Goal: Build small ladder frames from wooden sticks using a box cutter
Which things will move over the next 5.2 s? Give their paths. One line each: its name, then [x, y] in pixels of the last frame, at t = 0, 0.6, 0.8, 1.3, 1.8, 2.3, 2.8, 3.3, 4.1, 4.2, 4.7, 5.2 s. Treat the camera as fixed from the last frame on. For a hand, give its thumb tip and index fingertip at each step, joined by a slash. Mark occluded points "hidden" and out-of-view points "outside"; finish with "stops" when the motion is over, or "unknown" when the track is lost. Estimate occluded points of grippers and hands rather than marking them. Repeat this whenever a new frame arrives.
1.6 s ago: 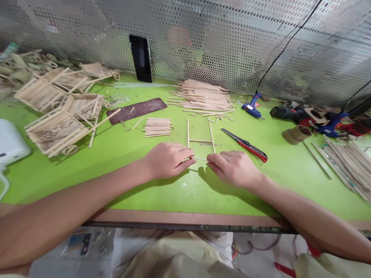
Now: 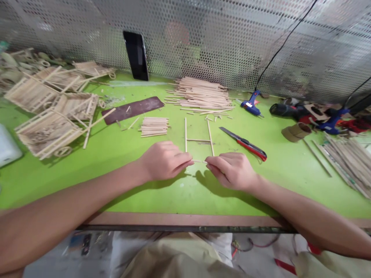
H-shaped wooden stick frame: [198, 141] [198, 141] [198, 141] [198, 141] [198, 141] [198, 141] [198, 141] [198, 141] [198, 141] [198, 141] [200, 148] [196, 150]
short wooden stick: [195, 161] [194, 163] [195, 163] [195, 164] [194, 166] [195, 173] [194, 173] [194, 179] [181, 145] [181, 142] hidden hidden
short wooden stick: [206, 162] [204, 164] [204, 165] [204, 165] [203, 168] [202, 174] [201, 173] [200, 180] [209, 160] [209, 160] [201, 157] [197, 165]
left hand: [194, 162]/[187, 162] [193, 164]/[186, 163] [193, 164]/[186, 163] [193, 165]/[185, 164] [193, 168]/[186, 167] [192, 171]/[185, 170] [193, 172]/[185, 178] [193, 180]/[183, 192] [181, 147]/[173, 157] [180, 146]/[177, 152] [182, 162]/[189, 164] [186, 158]/[183, 144]
right hand: [211, 163]/[207, 165] [209, 164]/[206, 166] [209, 165]/[206, 167] [208, 166]/[206, 168] [207, 169]/[205, 171] [206, 176]/[201, 177] [207, 173]/[205, 176] [210, 178]/[202, 177] [209, 162]/[207, 164] [209, 162]/[206, 164] [209, 164]/[200, 166] [201, 177]/[193, 172]

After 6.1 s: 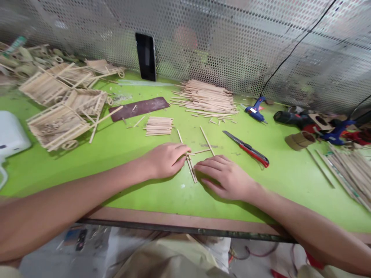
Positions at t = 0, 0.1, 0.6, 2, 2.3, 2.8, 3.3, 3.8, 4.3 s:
short wooden stick: hidden hidden [199, 164] [192, 174] [192, 174] [195, 169] [199, 169] [201, 172] [196, 173]
short wooden stick: [192, 168] [193, 169] [193, 169] hidden hidden [199, 175] [199, 173] [197, 173] [195, 173]
left hand: [186, 157]/[190, 154] [188, 158]/[191, 158] [194, 171]/[195, 151] [191, 167]/[192, 153] stops
right hand: [203, 178]/[194, 170] [206, 171]/[201, 165] [214, 161]/[212, 165] [203, 181]/[195, 174] [200, 185]/[191, 175] [203, 182]/[196, 180] [206, 175]/[198, 175] [204, 178]/[198, 177] [197, 187]/[194, 175]

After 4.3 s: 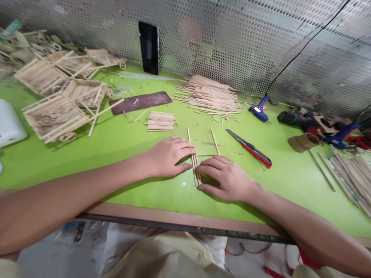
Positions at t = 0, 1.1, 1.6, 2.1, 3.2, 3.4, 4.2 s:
short wooden stick: [198, 171] [197, 171] [197, 172] [201, 183] [179, 121] [162, 116] hidden
left hand: [192, 165]/[195, 153] [194, 165]/[196, 153] [194, 165]/[196, 154] [193, 165]/[195, 152] [166, 119]/[166, 123] [153, 115]/[153, 118] [153, 117]/[154, 118]
right hand: [198, 186]/[195, 173] [200, 185]/[194, 173] [200, 186]/[195, 177] [199, 184]/[205, 182] [213, 166]/[207, 153] [210, 167]/[205, 155] [208, 169]/[204, 159]

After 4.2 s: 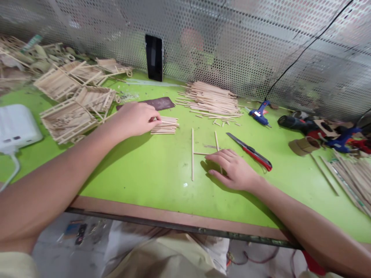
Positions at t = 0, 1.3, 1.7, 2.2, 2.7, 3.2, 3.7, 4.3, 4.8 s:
left hand: [157, 120]/[158, 121] [174, 132]/[174, 119] [176, 133]/[178, 121] [175, 134]/[174, 117] [175, 132]/[175, 117] [176, 132]/[176, 116] [179, 128]/[178, 115] [179, 130]/[178, 118] [180, 132]/[177, 119]

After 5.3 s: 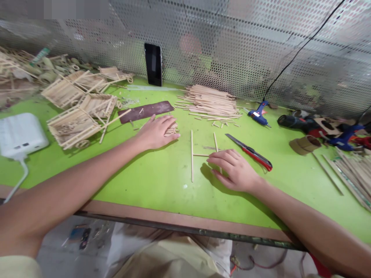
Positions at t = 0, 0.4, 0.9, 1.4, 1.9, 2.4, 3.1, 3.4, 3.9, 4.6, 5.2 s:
left hand: [180, 134]/[176, 119] [181, 143]/[183, 131] [180, 139]/[181, 128] [179, 129]/[174, 115] [180, 134]/[175, 119] [179, 134]/[176, 120] [160, 104]/[170, 108] [160, 103]/[172, 107] [164, 105]/[174, 108] [179, 124]/[180, 115] [181, 132]/[179, 121]

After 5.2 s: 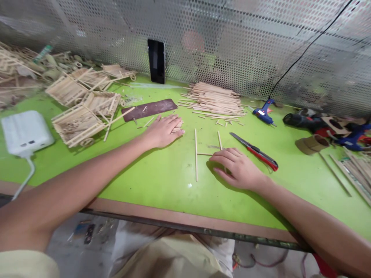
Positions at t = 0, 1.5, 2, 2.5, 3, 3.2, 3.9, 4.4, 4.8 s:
left hand: [185, 130]/[182, 119] [175, 129]/[178, 120] [176, 134]/[176, 119] [178, 131]/[179, 122] [177, 135]/[177, 120] [175, 133]/[176, 120] [178, 127]/[177, 126] [177, 127]/[177, 121] [176, 127]/[175, 122]

